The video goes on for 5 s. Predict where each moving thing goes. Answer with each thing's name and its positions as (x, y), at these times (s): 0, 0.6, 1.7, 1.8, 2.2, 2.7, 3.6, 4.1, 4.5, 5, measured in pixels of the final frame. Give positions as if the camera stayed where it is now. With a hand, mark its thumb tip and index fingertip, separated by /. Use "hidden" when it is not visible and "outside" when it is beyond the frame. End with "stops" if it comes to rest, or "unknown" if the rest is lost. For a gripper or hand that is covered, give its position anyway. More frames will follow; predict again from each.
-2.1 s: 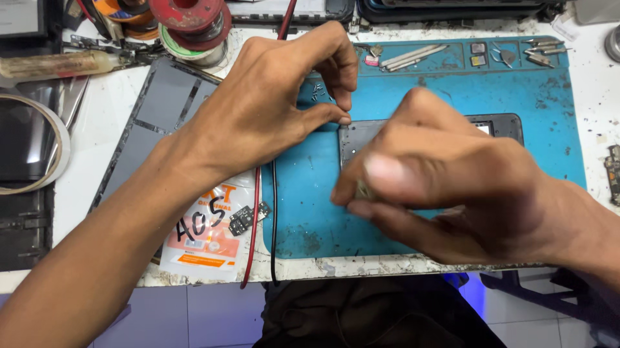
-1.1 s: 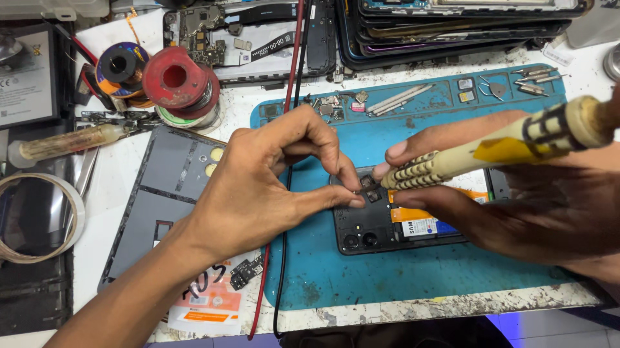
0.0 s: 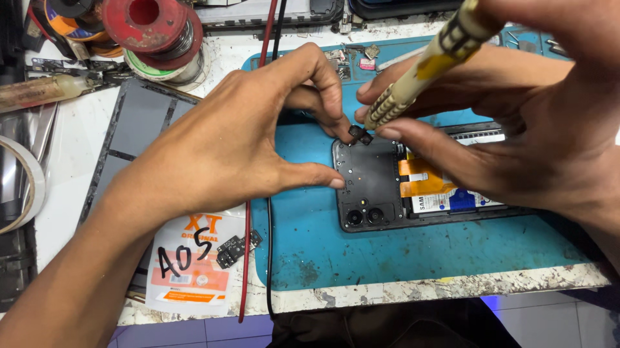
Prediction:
cream-handled screwdriver: (421, 73) (376, 89) (366, 72) (346, 64) (356, 62) (356, 60) (361, 67) (358, 63) (357, 56) (451, 23)
tiny screw: hidden hidden hidden hidden hidden hidden (322, 94) (328, 98) (329, 96) (347, 130)
left hand: (339, 187)/(326, 111) (338, 176)/(331, 107) (320, 117)/(318, 92) (319, 122)/(321, 86) (319, 100)/(310, 78) (318, 104)/(314, 65) (316, 90)/(308, 60) (310, 99)/(302, 68) (318, 97)/(305, 68) (345, 126)/(304, 92)
right hand: (404, 130)/(420, 23) (378, 147)/(408, 38) (356, 130)/(387, 33) (356, 117)/(389, 37) (372, 110)/(397, 34) (357, 112)/(390, 33) (350, 115)/(366, 26) (369, 114)/(394, 42) (365, 120)/(405, 2) (412, 88)/(425, 55)

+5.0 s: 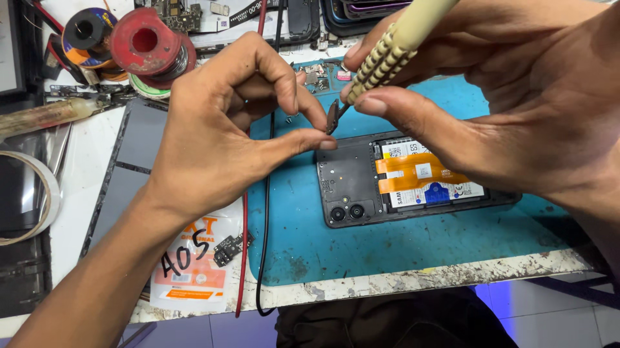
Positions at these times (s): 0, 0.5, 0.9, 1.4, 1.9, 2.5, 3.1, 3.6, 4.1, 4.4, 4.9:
cream-handled screwdriver: (407, 37) (414, 42) (408, 39) (482, 68) (486, 107) (476, 124) (456, 122) (432, 142) (361, 154) (354, 145) (350, 147)
left hand: (327, 132)/(287, 103) (322, 117)/(278, 93) (324, 116)/(286, 88) (339, 174)/(323, 105) (351, 186)/(339, 130) (348, 170)/(336, 129) (333, 222)/(336, 134) (337, 219)/(334, 135) (337, 217)/(331, 123) (340, 217)/(326, 153) (322, 125)/(303, 88)
right hand: (381, 95)/(388, 65) (375, 97)/(367, 55) (367, 89)/(372, 48) (417, 131)/(419, 87) (425, 144)/(423, 115) (414, 160)/(408, 125) (402, 160)/(395, 127) (388, 180)/(376, 149) (369, 187)/(352, 112) (375, 171)/(363, 94) (349, 184)/(353, 64)

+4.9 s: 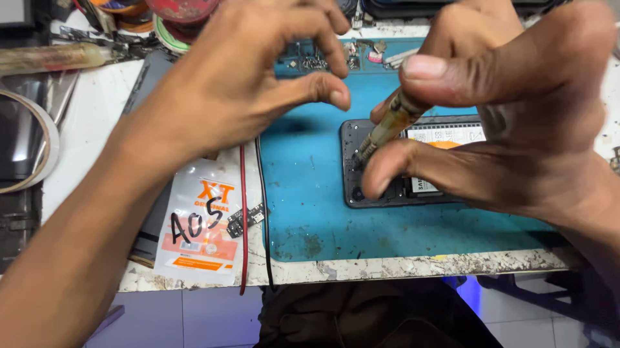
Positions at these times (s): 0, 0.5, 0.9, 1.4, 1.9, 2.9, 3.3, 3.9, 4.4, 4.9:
cream-handled screwdriver: (390, 124) (380, 118) (364, 121) (354, 102) (359, 116) (469, 142) (470, 143) (438, 141) (404, 124) (397, 130)
tiny screw: hidden hidden hidden hidden (326, 104) (347, 186) (345, 179) (342, 154) hidden hidden
left hand: (349, 106)/(335, 66) (323, 100)/(317, 79) (327, 93)/(329, 60) (322, 88)/(319, 51) (313, 109)/(297, 62) (336, 198)/(338, 157) (338, 190)/(333, 157) (330, 165)/(322, 132) (335, 195)/(335, 113) (335, 194)/(338, 113)
right hand: (376, 165)/(417, 32) (364, 151)/(390, 73) (348, 171)/(371, 90) (336, 150)/(331, 44) (330, 173)/(351, 64) (430, 176)/(391, 149) (560, 93)/(428, 153) (539, 82)/(399, 142) (464, 75)/(388, 125) (456, 89)/(386, 133)

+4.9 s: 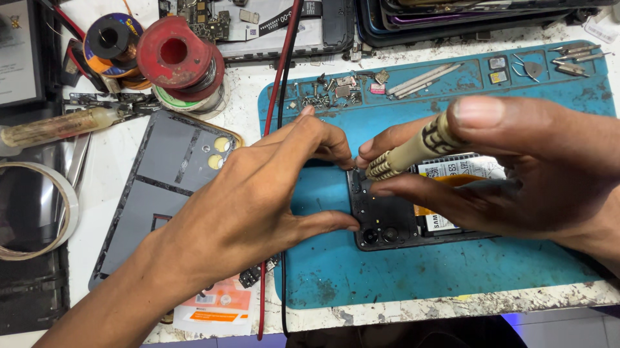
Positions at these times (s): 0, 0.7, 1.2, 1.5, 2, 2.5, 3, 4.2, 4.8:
cream-handled screwdriver: (409, 153) (404, 141) (384, 118) (375, 108) (378, 124) (363, 128) (366, 143) (353, 134) (499, 114)
left hand: (348, 228)/(342, 150) (369, 212)/(353, 142) (380, 184)/(360, 156) (388, 193)/(375, 114) (374, 195)/(347, 145) (364, 200)/(351, 118) (327, 198)/(334, 97) (297, 110)/(293, 99) (333, 191)/(299, 138)
right hand: (471, 109)/(398, 154) (394, 183)/(392, 92) (388, 157)/(401, 108) (387, 156)/(396, 113) (374, 162)/(372, 111) (361, 176)/(348, 117) (371, 184)/(389, 107) (348, 175)/(377, 93) (419, 190)/(428, 141)

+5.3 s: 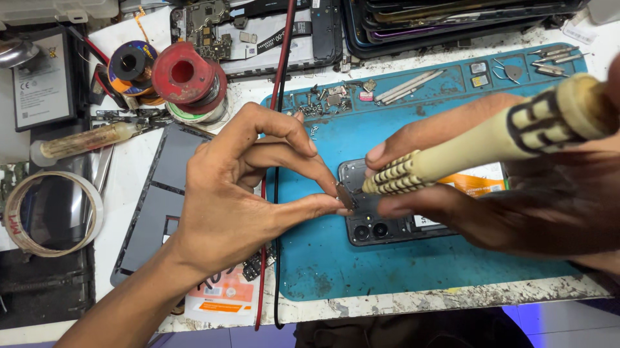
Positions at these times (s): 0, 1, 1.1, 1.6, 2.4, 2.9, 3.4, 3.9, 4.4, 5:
cream-handled screwdriver: (480, 145) (512, 196) (523, 202) (521, 225) (464, 224) (471, 187) (430, 191) (448, 211) (457, 209) (466, 243)
left hand: (327, 205)/(297, 149) (363, 286)/(382, 212) (361, 288)/(374, 217) (355, 288)/(376, 222) (363, 286)/(371, 209) (412, 275)/(397, 215) (432, 242)/(406, 199) (390, 268)/(412, 161) (357, 255)/(385, 145) (363, 256)/(386, 147)
right hand: (416, 200)/(423, 164) (468, 218)/(458, 188) (474, 229)/(460, 217) (469, 239)/(456, 204) (407, 277)/(391, 237) (439, 226)/(436, 199) (445, 210)/(439, 183) (419, 230)/(402, 191) (443, 240)/(426, 207) (430, 246)/(416, 219)

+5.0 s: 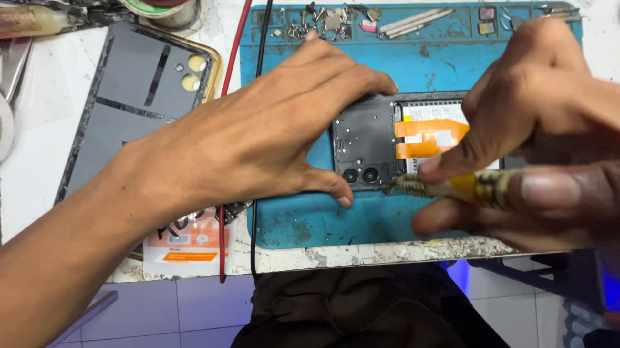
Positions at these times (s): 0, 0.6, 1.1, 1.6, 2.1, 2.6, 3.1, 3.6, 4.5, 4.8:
cream-handled screwdriver: (465, 188) (454, 170) (452, 186) (458, 105) (424, 159) (418, 146) (377, 137) (434, 128) (471, 154) (443, 143)
left hand: (342, 209)/(386, 86) (342, 211)/(384, 91) (340, 208)/(383, 92) (344, 200)/(375, 95) (346, 199)/(384, 100) (367, 180)/(353, 151) (350, 207)/(368, 116) (346, 213)/(374, 112) (306, 83)/(304, 53) (297, 80)/(298, 54)
right hand: (424, 193)/(416, 160) (427, 204)/(423, 175) (428, 200)/(434, 139) (415, 164)/(408, 126) (399, 184)/(390, 140) (410, 180)/(411, 135) (394, 190)/(393, 95) (434, 171)/(459, 71) (445, 197)/(434, 133) (417, 192)/(468, 101)

